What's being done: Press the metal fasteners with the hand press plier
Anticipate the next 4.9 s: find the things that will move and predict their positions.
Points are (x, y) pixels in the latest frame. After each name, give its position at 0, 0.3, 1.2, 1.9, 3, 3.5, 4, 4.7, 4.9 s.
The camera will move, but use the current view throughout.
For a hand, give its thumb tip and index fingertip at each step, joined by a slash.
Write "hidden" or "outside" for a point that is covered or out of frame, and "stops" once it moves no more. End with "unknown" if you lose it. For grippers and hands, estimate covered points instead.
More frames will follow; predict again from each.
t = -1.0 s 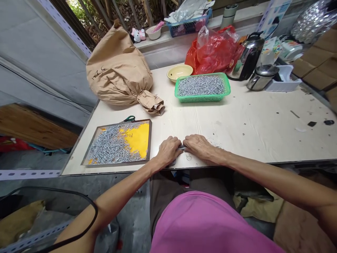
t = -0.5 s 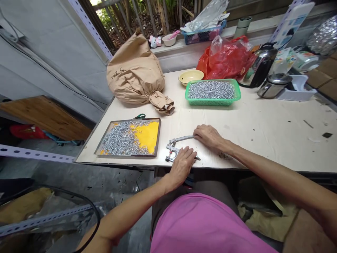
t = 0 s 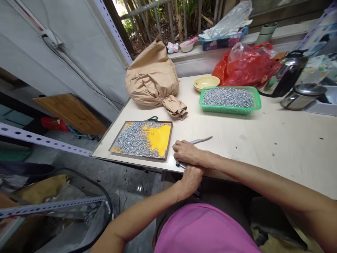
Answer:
silver hand press plier: (191, 152) (190, 155) (198, 155) (200, 152) (201, 153) (200, 153) (202, 153) stops
small metal fastener: hidden hidden hidden (165, 148) (193, 158) (192, 159) hidden hidden hidden
left hand: (200, 170)/(207, 167) (205, 165)/(210, 163) (148, 142)/(149, 144) (166, 145)/(166, 146) (195, 159)/(189, 164) (195, 159)/(189, 164) (205, 161)/(205, 149) (205, 158)/(203, 155) (205, 158)/(205, 149)
right hand: (177, 159)/(180, 161) (177, 142)/(176, 143) (206, 157)/(204, 159) (208, 158)/(206, 158) (207, 161)/(204, 146) (207, 159)/(205, 140) (204, 158)/(200, 143) (209, 156)/(211, 158) (208, 157)/(210, 150)

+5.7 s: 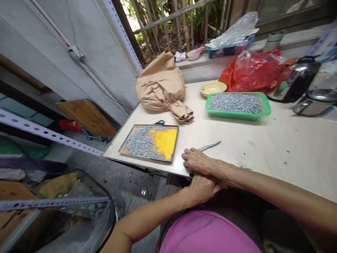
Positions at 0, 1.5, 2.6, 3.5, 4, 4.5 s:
silver hand press plier: (199, 159) (202, 155) (205, 158) (211, 158) (215, 153) (208, 150)
small metal fastener: hidden (184, 158) (197, 166) hidden hidden hidden
left hand: (225, 187)/(222, 172) (186, 156)/(182, 155) (201, 167)/(192, 171) (210, 168)/(210, 154) (215, 157)/(213, 153) (215, 160)/(219, 154)
right hand: (188, 169)/(190, 170) (211, 161)/(212, 164) (211, 167)/(206, 149) (215, 165)/(213, 152) (219, 156)/(220, 155) (218, 146)/(219, 146)

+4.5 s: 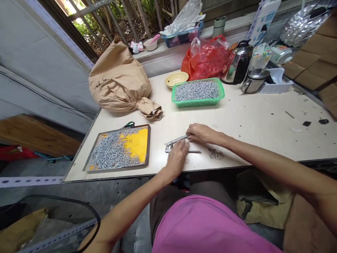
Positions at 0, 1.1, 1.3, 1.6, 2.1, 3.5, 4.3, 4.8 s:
silver hand press plier: (179, 145) (172, 147) (172, 147) (172, 147) (177, 147) (177, 149) (185, 150) (185, 148)
small metal fastener: hidden hidden hidden hidden (140, 137) (171, 159) hidden hidden
left hand: (187, 153)/(190, 146) (133, 137)/(135, 138) (132, 134)/(133, 138) (132, 135)/(133, 138) (142, 138)/(141, 140) (175, 160)/(169, 164) (186, 158)/(186, 143) (185, 151)/(183, 149)
right hand: (188, 138)/(189, 138) (163, 153)/(163, 155) (171, 103)/(170, 102) (182, 102)/(178, 101) (188, 152)/(187, 153) (186, 158)/(182, 140) (190, 158)/(186, 145) (188, 149)/(190, 148)

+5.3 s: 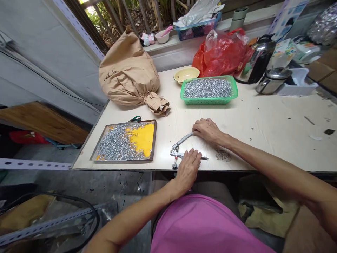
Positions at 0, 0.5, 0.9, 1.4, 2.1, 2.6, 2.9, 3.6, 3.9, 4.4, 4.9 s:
silver hand press plier: (183, 151) (176, 153) (176, 153) (176, 153) (182, 152) (182, 152) (182, 152) (183, 153) (190, 150) (191, 147) (181, 152)
small metal fastener: hidden hidden hidden (150, 133) (174, 160) (173, 161) (174, 162) (175, 159) hidden hidden hidden
left hand: (197, 163)/(203, 155) (153, 152)/(157, 150) (141, 130)/(142, 131) (150, 135)/(152, 136) (178, 160)/(173, 163) (178, 161)/(172, 166) (179, 162)/(172, 166) (176, 158)/(172, 156) (190, 158)/(191, 142) (191, 152)/(188, 145) (202, 167)/(205, 158)
right hand: (194, 132)/(195, 134) (170, 167)/(171, 167) (192, 91)/(189, 89) (187, 142)/(186, 141) (192, 156)/(193, 159) (193, 156)/(193, 159) (193, 157)/(193, 160) (192, 159)/(191, 148) (196, 160)/(195, 144) (195, 150)/(195, 145) (184, 142)/(184, 143)

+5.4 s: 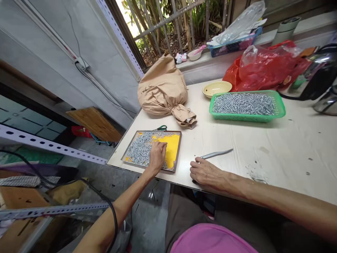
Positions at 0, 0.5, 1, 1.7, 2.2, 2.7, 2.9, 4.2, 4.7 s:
silver hand press plier: (205, 167) (205, 167) (205, 167) (212, 167) (212, 167) (211, 169) (211, 169) (210, 167) (208, 168)
left hand: (166, 146)/(168, 145) (168, 136)/(170, 138) (169, 133)/(170, 135) (204, 172)/(199, 176) (204, 175)/(200, 180) (205, 176)/(199, 182) (202, 173)/(199, 178) (227, 187)/(236, 180) (205, 192)/(210, 188)
right hand: (195, 175)/(196, 179) (199, 137)/(195, 138) (244, 101)/(236, 100) (225, 177)/(225, 178) (224, 177)/(225, 178) (223, 178)/(221, 158) (224, 177)/(223, 164) (228, 151)/(229, 154) (199, 179)/(201, 180)

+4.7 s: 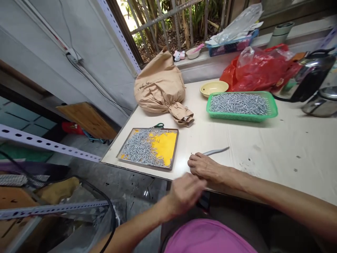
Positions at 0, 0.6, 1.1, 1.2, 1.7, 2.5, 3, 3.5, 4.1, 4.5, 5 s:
silver hand press plier: (203, 164) (203, 164) (205, 164) (205, 165) (205, 164) (208, 165) (213, 164) (202, 165) (202, 166) (203, 164) (210, 159)
left hand: (201, 188)/(206, 184) (163, 136)/(165, 137) (196, 167)/(192, 170) (199, 169)/(195, 174) (197, 172)/(191, 175) (208, 173)/(209, 161) (213, 167)/(211, 164) (215, 178)/(218, 178) (160, 157)/(161, 161) (170, 156)/(170, 157) (190, 161)/(186, 163)
right hand: (195, 176)/(197, 177) (235, 100)/(236, 94) (218, 175)/(217, 176) (220, 173)/(219, 176) (221, 174)/(219, 176) (215, 173)/(211, 155) (217, 166)/(219, 167) (220, 152)/(220, 154) (217, 172)/(214, 171) (217, 171)/(215, 172) (221, 166)/(222, 165)

